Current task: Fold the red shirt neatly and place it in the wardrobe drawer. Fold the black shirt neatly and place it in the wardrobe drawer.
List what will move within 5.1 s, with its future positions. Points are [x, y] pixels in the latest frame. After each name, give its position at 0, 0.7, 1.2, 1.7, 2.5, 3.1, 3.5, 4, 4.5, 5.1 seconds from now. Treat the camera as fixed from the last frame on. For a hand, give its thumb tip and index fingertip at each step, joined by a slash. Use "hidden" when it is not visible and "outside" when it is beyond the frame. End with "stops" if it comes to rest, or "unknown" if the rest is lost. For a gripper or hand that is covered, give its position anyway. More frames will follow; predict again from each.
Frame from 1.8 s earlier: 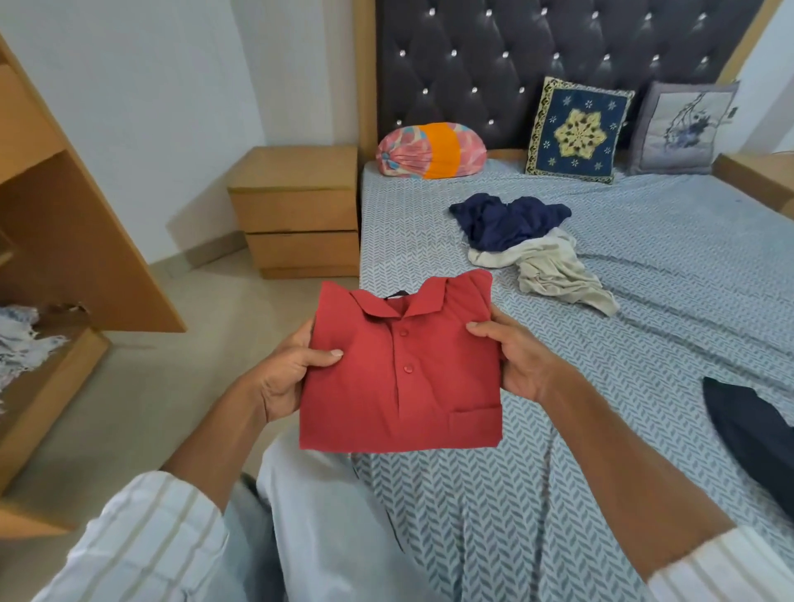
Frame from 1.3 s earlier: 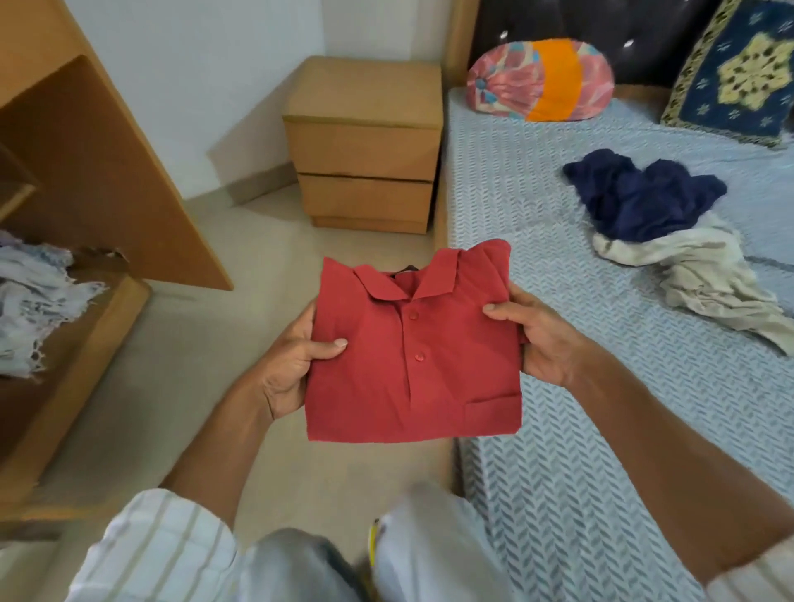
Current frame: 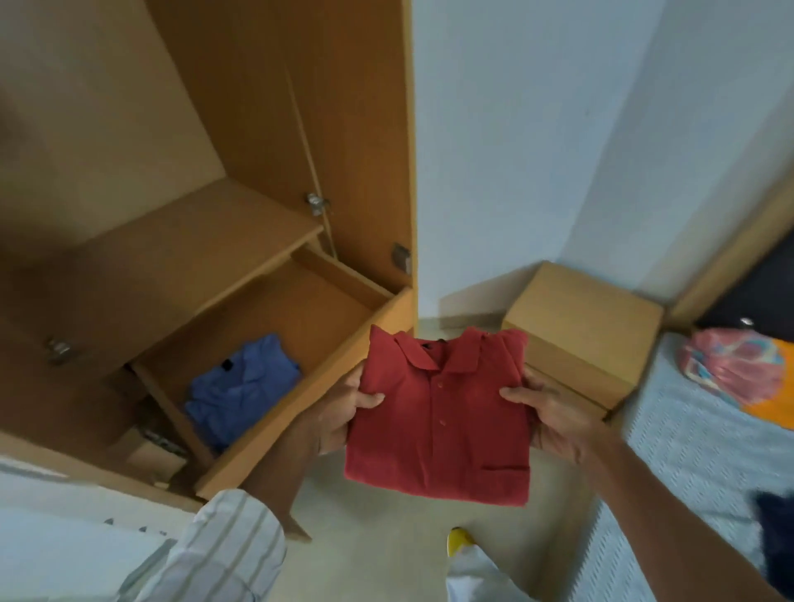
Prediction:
red polo shirt: [439, 420] [318, 351] [242, 359] [252, 381] [240, 381] [240, 381] hidden hidden hidden hidden
left hand: [389, 400]/[389, 362] [269, 348]/[254, 327] [183, 364]/[167, 356] [222, 414]/[201, 412] [271, 358]/[264, 364] [440, 460]/[437, 457] outside outside outside outside
right hand: [497, 396]/[488, 367] [350, 315]/[329, 290] [263, 321]/[249, 304] [301, 374]/[293, 354] [314, 339]/[324, 333] [503, 501]/[517, 477] outside outside outside outside

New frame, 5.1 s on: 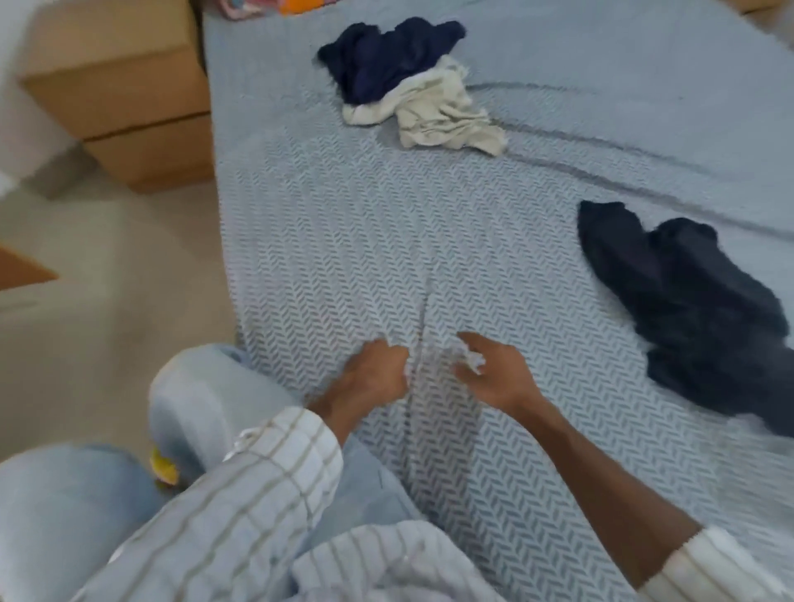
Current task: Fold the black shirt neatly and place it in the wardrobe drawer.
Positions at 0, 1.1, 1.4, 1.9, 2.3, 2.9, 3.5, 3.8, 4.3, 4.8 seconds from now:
black polo shirt: [701, 317] [527, 308] [485, 295] [487, 294] [439, 307] [434, 280] [397, 160] [404, 141] [389, 215] [383, 260]
left hand: [403, 377]/[399, 369] [389, 289]/[392, 277] [321, 187]/[340, 202] [342, 263]/[349, 245] [326, 232]/[334, 231] [305, 225]/[342, 197] outside outside [227, 48]/[235, 59] [220, 164]/[262, 164]
right hand: [453, 366]/[459, 335] [400, 273]/[384, 263] [341, 299]/[374, 227] [382, 208]/[378, 195] [382, 206]/[382, 217] [404, 156]/[406, 143] [476, 56]/[484, 3] outside [517, 172]/[538, 164] [514, 164]/[497, 171]

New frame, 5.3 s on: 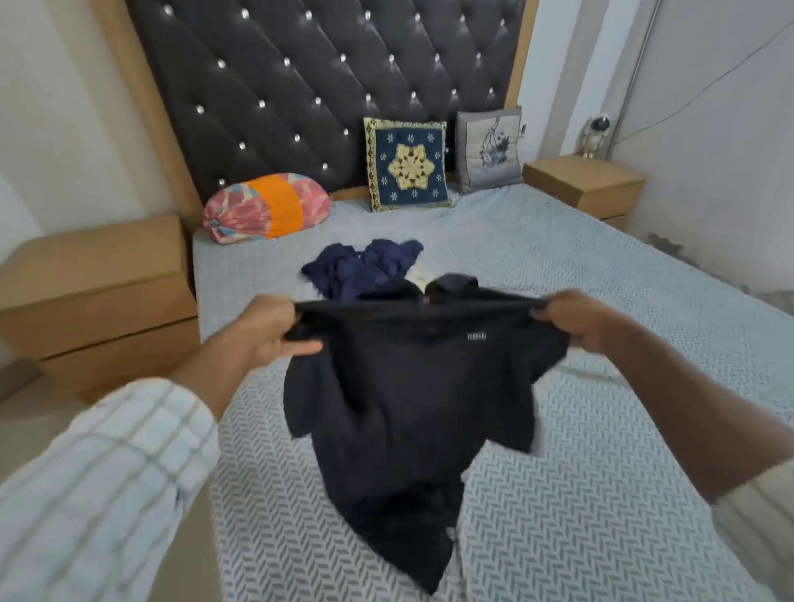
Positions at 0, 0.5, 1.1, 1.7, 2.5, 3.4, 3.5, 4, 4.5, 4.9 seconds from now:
black polo shirt: [409, 416] [443, 215] [447, 498] [467, 480] [471, 355] [472, 501] [474, 510] [475, 528] [482, 574] [457, 534]
left hand: [299, 320]/[316, 315] [239, 203]/[278, 167] outside [322, 564]/[322, 563] [313, 281]/[303, 275] outside outside outside outside outside
right hand: [532, 316]/[527, 322] [623, 205]/[578, 171] [609, 597]/[577, 583] [621, 542]/[618, 547] [605, 276]/[597, 269] outside outside outside outside [640, 598]/[663, 590]

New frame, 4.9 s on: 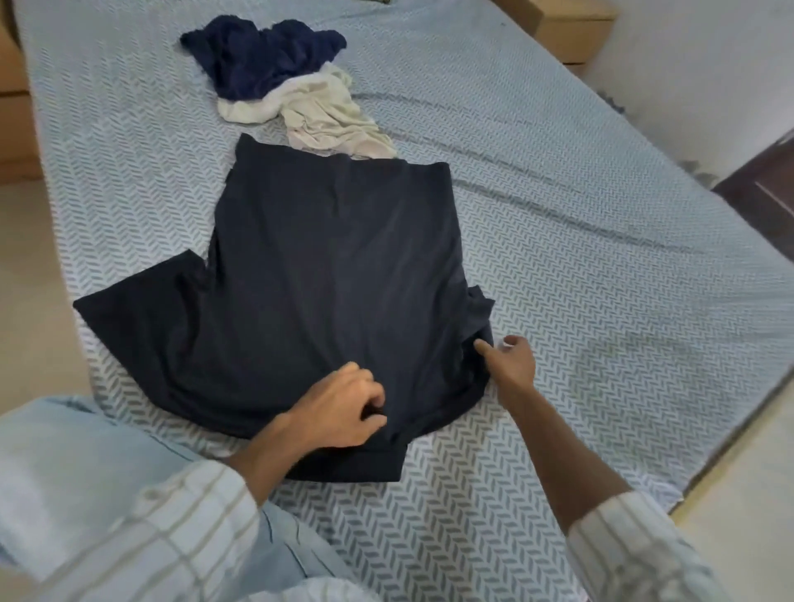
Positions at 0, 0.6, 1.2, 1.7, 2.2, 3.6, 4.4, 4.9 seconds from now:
black polo shirt: [333, 304] [323, 302] [366, 258] [369, 246] [346, 310] [340, 262] [307, 288] [305, 283]
left hand: [384, 418]/[378, 410] [418, 448]/[445, 445] [516, 311]/[505, 300] [523, 314]/[524, 304] [344, 328]/[346, 306] [107, 313]/[73, 303] [211, 252]/[204, 261] [205, 249]/[197, 258]
right hand: [475, 345]/[496, 343] [533, 350]/[533, 354] [557, 359]/[559, 364] [556, 361]/[557, 364] [545, 350]/[569, 343] [172, 261]/[181, 256] [248, 149]/[262, 144] [238, 130]/[245, 139]

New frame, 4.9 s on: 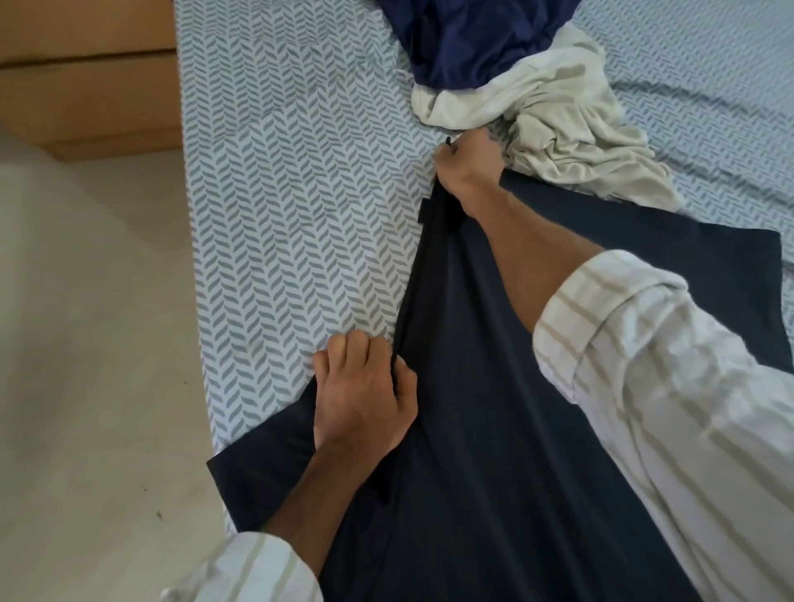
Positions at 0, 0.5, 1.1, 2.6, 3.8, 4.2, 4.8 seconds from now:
black polo shirt: [521, 422] [537, 462] [634, 436] [662, 445] [628, 483] [596, 464] [676, 564]
left hand: [393, 361]/[378, 371] [395, 364]/[378, 364] [768, 292]/[747, 279] outside [345, 534]/[274, 499] [222, 468]/[238, 486] outside
right hand: [444, 144]/[452, 160] [662, 294]/[660, 289] outside outside outside/[477, 581] outside/[430, 592] [622, 596]/[565, 553]

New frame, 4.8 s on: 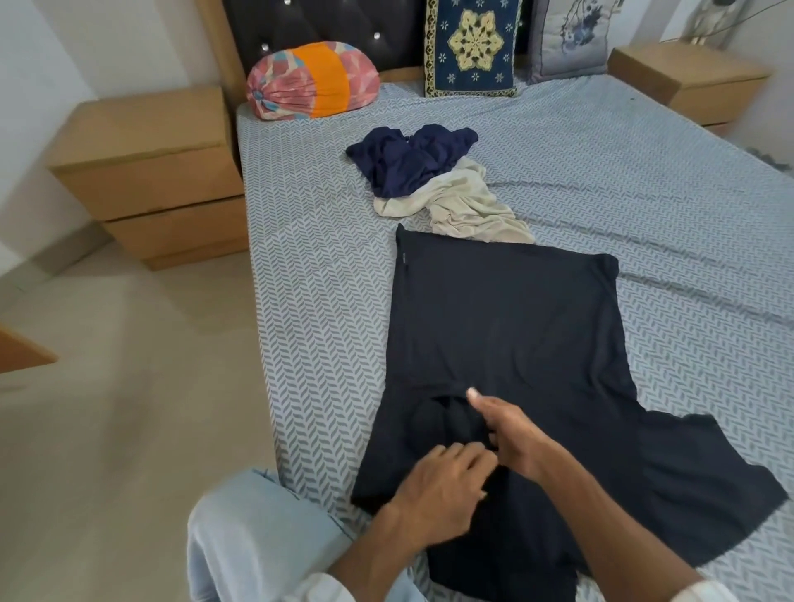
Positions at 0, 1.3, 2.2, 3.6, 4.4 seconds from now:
black polo shirt: [509, 397] [521, 405] [517, 400] [516, 393] [523, 389]
left hand: [482, 498]/[488, 472] [392, 497]/[412, 456] [418, 503]/[420, 471] [470, 378]/[463, 381] [476, 378]/[465, 380]
right hand: [463, 391]/[458, 408] [521, 423]/[522, 435] [479, 386]/[468, 379] [477, 265]/[494, 264] [489, 273]/[502, 278]

